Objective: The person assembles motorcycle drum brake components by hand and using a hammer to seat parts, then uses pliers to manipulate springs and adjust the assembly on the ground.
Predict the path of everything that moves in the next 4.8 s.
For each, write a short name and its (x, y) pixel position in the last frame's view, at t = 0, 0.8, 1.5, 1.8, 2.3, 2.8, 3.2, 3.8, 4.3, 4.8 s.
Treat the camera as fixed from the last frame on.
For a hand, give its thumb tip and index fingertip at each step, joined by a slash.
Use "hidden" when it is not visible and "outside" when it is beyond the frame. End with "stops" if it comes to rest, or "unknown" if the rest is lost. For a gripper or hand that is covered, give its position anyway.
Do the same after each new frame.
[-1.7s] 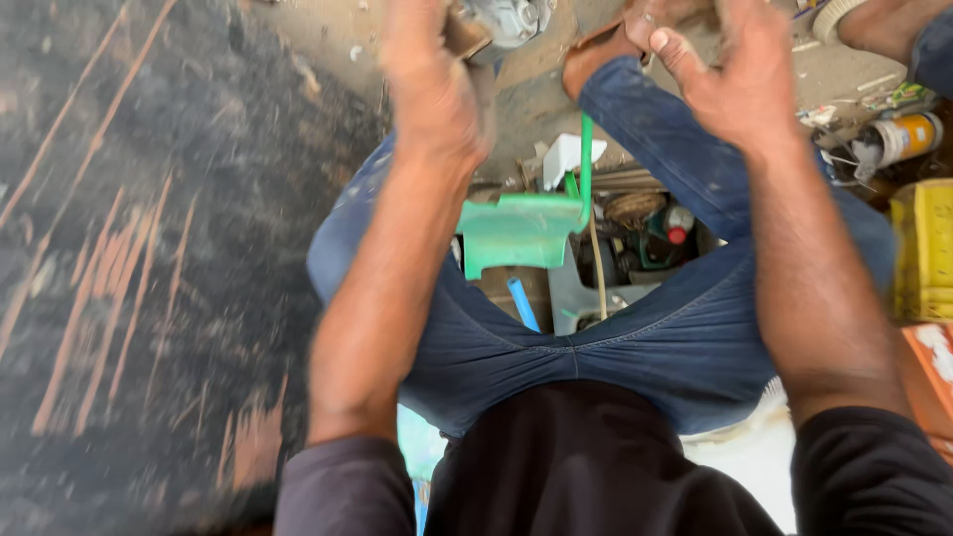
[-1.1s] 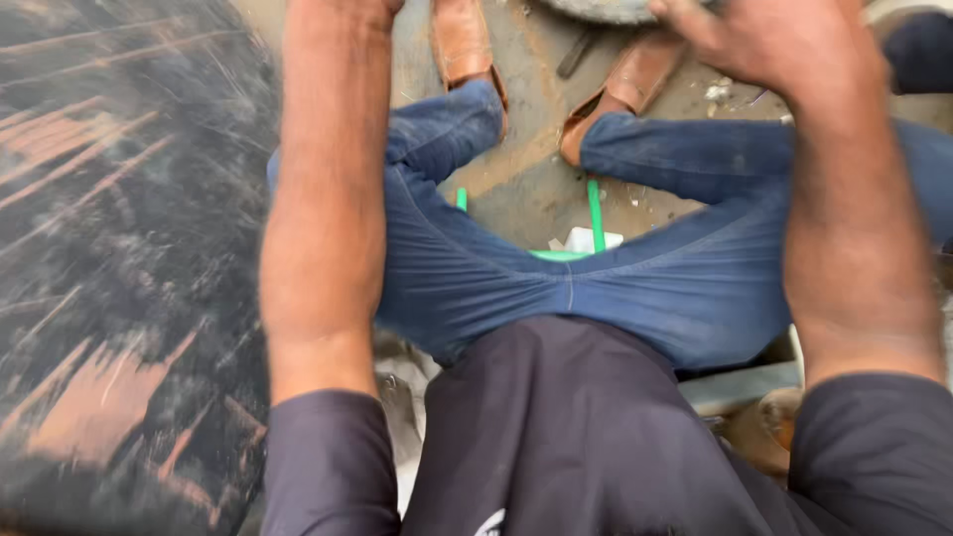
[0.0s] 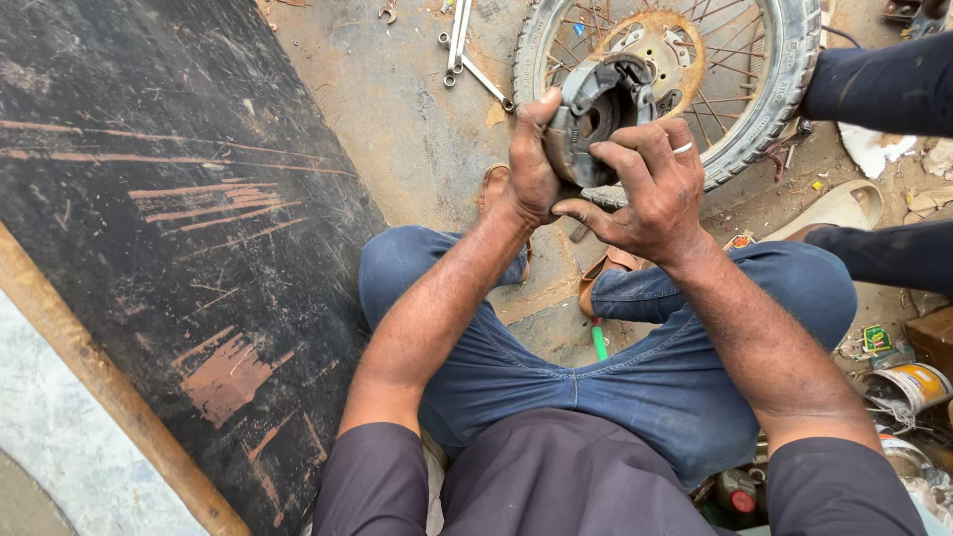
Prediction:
round metal clutch shoe assembly: (599, 119) (630, 126) (618, 142) (627, 131) (625, 139) (612, 183) (638, 177) (620, 154) (617, 141) (618, 134)
left hand: (542, 95)/(610, 95) (562, 74)/(616, 95) (552, 96)/(580, 124) (563, 91)/(596, 112) (568, 93)/(605, 114) (564, 120)/(586, 154) (607, 131)/(659, 118) (570, 156)/(616, 80) (552, 122)/(616, 74) (541, 95)/(601, 82)
right hand: (552, 207)/(600, 149) (709, 122)/(650, 98) (690, 163)/(653, 134) (719, 125)/(662, 104) (712, 124)/(657, 123) (624, 240)/(649, 192) (646, 215)/(662, 205) (635, 210)/(680, 99) (615, 227)/(675, 94) (613, 221)/(676, 90)

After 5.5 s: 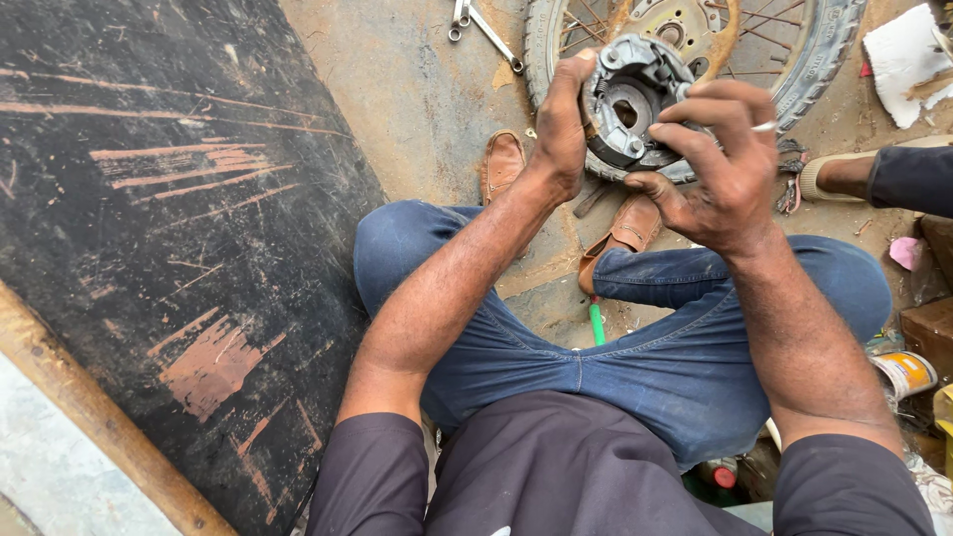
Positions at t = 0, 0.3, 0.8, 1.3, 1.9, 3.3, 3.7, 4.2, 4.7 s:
round metal clutch shoe assembly: (637, 104) (634, 114) (661, 163) (647, 144) hidden (543, 6) (564, 4) (567, 10) (575, 19)
left hand: (577, 57)/(619, 59) (590, 55)/(618, 76) (667, 108)/(665, 86) (638, 178)/(644, 137) (535, 69)/(503, 61) (557, 21)/(539, 4) (579, 20)/outside (588, 28)/(563, 2) (591, 40)/(571, 13)
right hand: (620, 182)/(669, 118) (629, 177)/(655, 136) (683, 165)/(692, 158) (709, 133)/(700, 137) (717, 100)/(723, 97) (691, 155)/(719, 169) (666, 167)/(689, 186) (659, 174)/(684, 179) (681, 165)/(691, 183)

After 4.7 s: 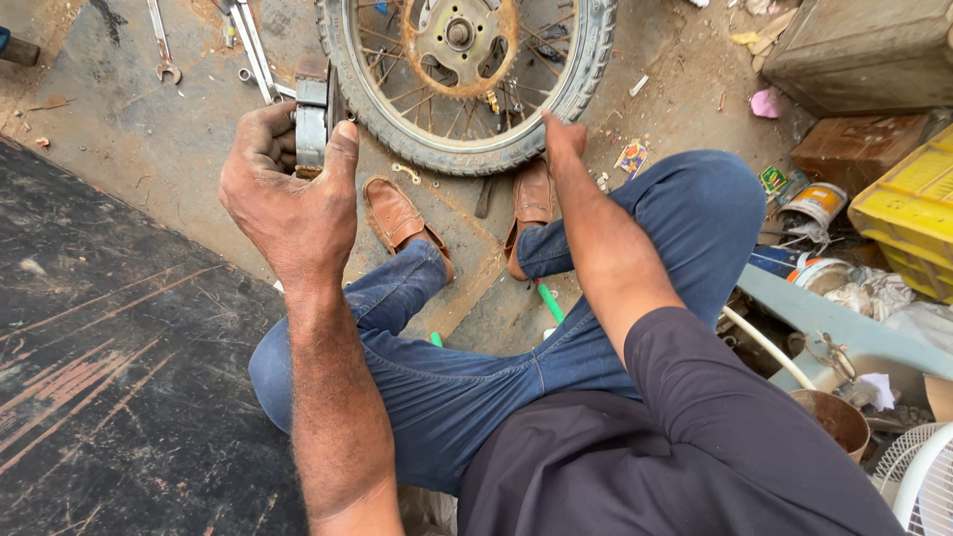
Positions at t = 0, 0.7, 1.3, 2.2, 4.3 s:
round metal clutch shoe assembly: (317, 119) (320, 114) (318, 123) (239, 131) (392, 192)
spoked motorcycle wheel with sprocket: (466, 42) (458, 37) (432, 57) (388, 100) (334, 103)
left hand: (346, 127)/(310, 116) (350, 119)/(311, 105) (349, 117)/(309, 104) (271, 116)/(231, 106) (378, 173)/(374, 180)
right hand: (543, 115)/(563, 121) (568, 44)/(621, 28) (536, 46)/(584, 11) (445, 112)/(492, 100) (576, 131)/(584, 117)

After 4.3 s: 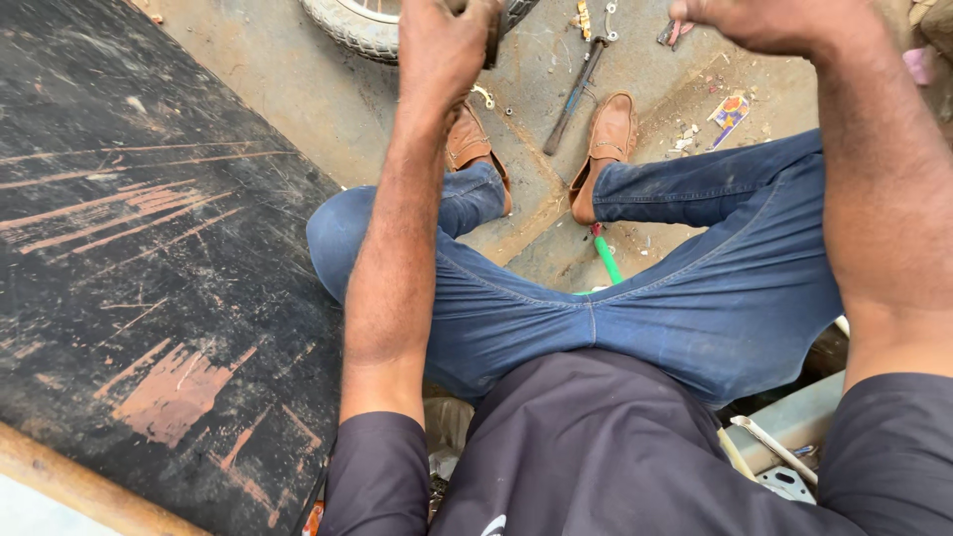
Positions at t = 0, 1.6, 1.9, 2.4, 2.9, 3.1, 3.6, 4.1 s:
round metal clutch shoe assembly: (488, 30) (556, 77) (564, 79) (564, 88) (568, 72) (565, 74) (572, 83) (573, 81)
metal hammer with dark handle: (575, 94) (575, 94) (575, 94) (603, 58) outside outside (610, 41) (605, 42)
left hand: outside/(475, 15) (570, 84)/(534, 75) (579, 91)/(546, 80) (575, 105)/(550, 94) (575, 83)/(554, 84) (573, 88)/(549, 91) (574, 105)/(560, 92) (575, 107)/(564, 95)
right hand: (688, 13)/(700, 9) (656, 41)/outside (646, 48)/(654, 26) (588, 85)/(611, 83) (674, 14)/(692, 7) (650, 27)/(663, 18) (600, 46)/(610, 44) (598, 48)/(608, 38)

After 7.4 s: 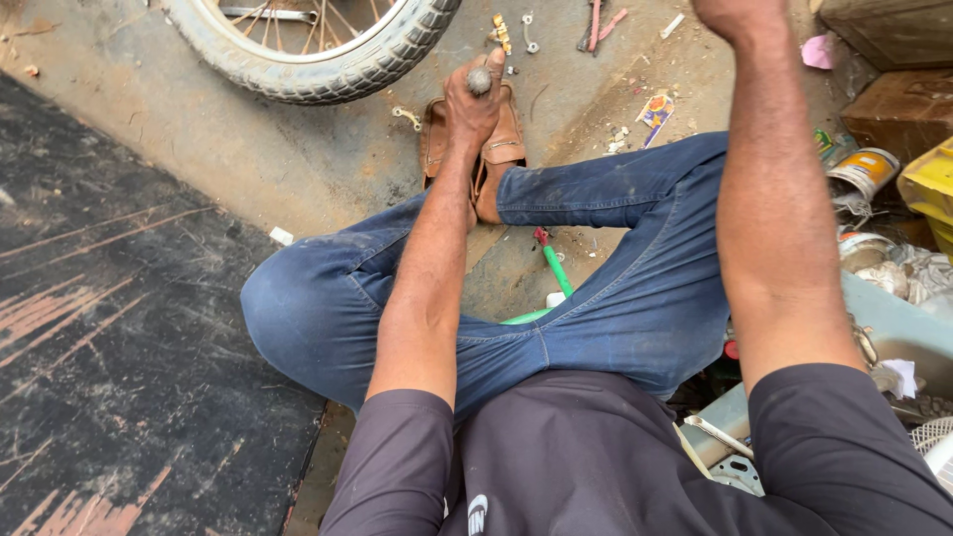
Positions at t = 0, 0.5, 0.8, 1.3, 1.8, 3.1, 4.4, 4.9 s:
metal hammer with dark handle: (478, 82) (500, 76) (497, 79) (504, 80) (493, 74) (495, 73) (476, 117) (505, 88)
left hand: (504, 62)/(493, 87) (534, 62)/(499, 95) (536, 62)/(499, 95) (538, 60)/(502, 90) (538, 62)/(517, 76) (526, 65)/(504, 82) (511, 94)/(507, 103) (549, 79)/(514, 79)

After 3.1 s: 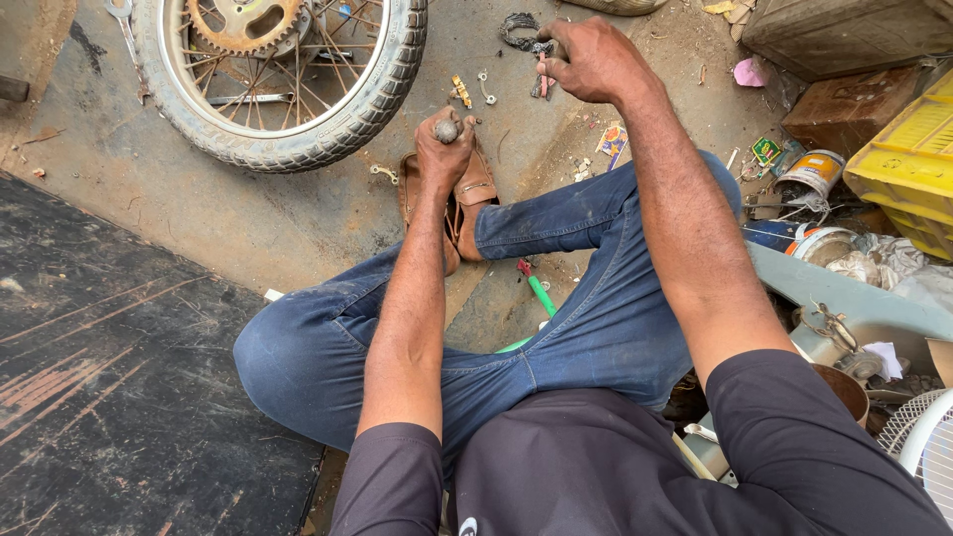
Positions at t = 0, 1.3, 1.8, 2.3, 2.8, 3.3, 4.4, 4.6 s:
metal hammer with dark handle: (445, 131) (436, 171) (451, 142) (396, 172) (427, 177) (432, 180) stops
left hand: (472, 119)/(455, 137) (462, 146)/(463, 154) (488, 128)/(460, 133) (447, 153)/(429, 157) (476, 151)/(450, 178) (483, 156)/(457, 184) (481, 161)/(444, 168) (485, 162)/(451, 192)
right hand: (541, 67)/(546, 35) (552, 118)/(549, 78) (546, 119)/(543, 81) (547, 114)/(544, 81) (557, 108)/(558, 76) (559, 101)/(563, 70) stops

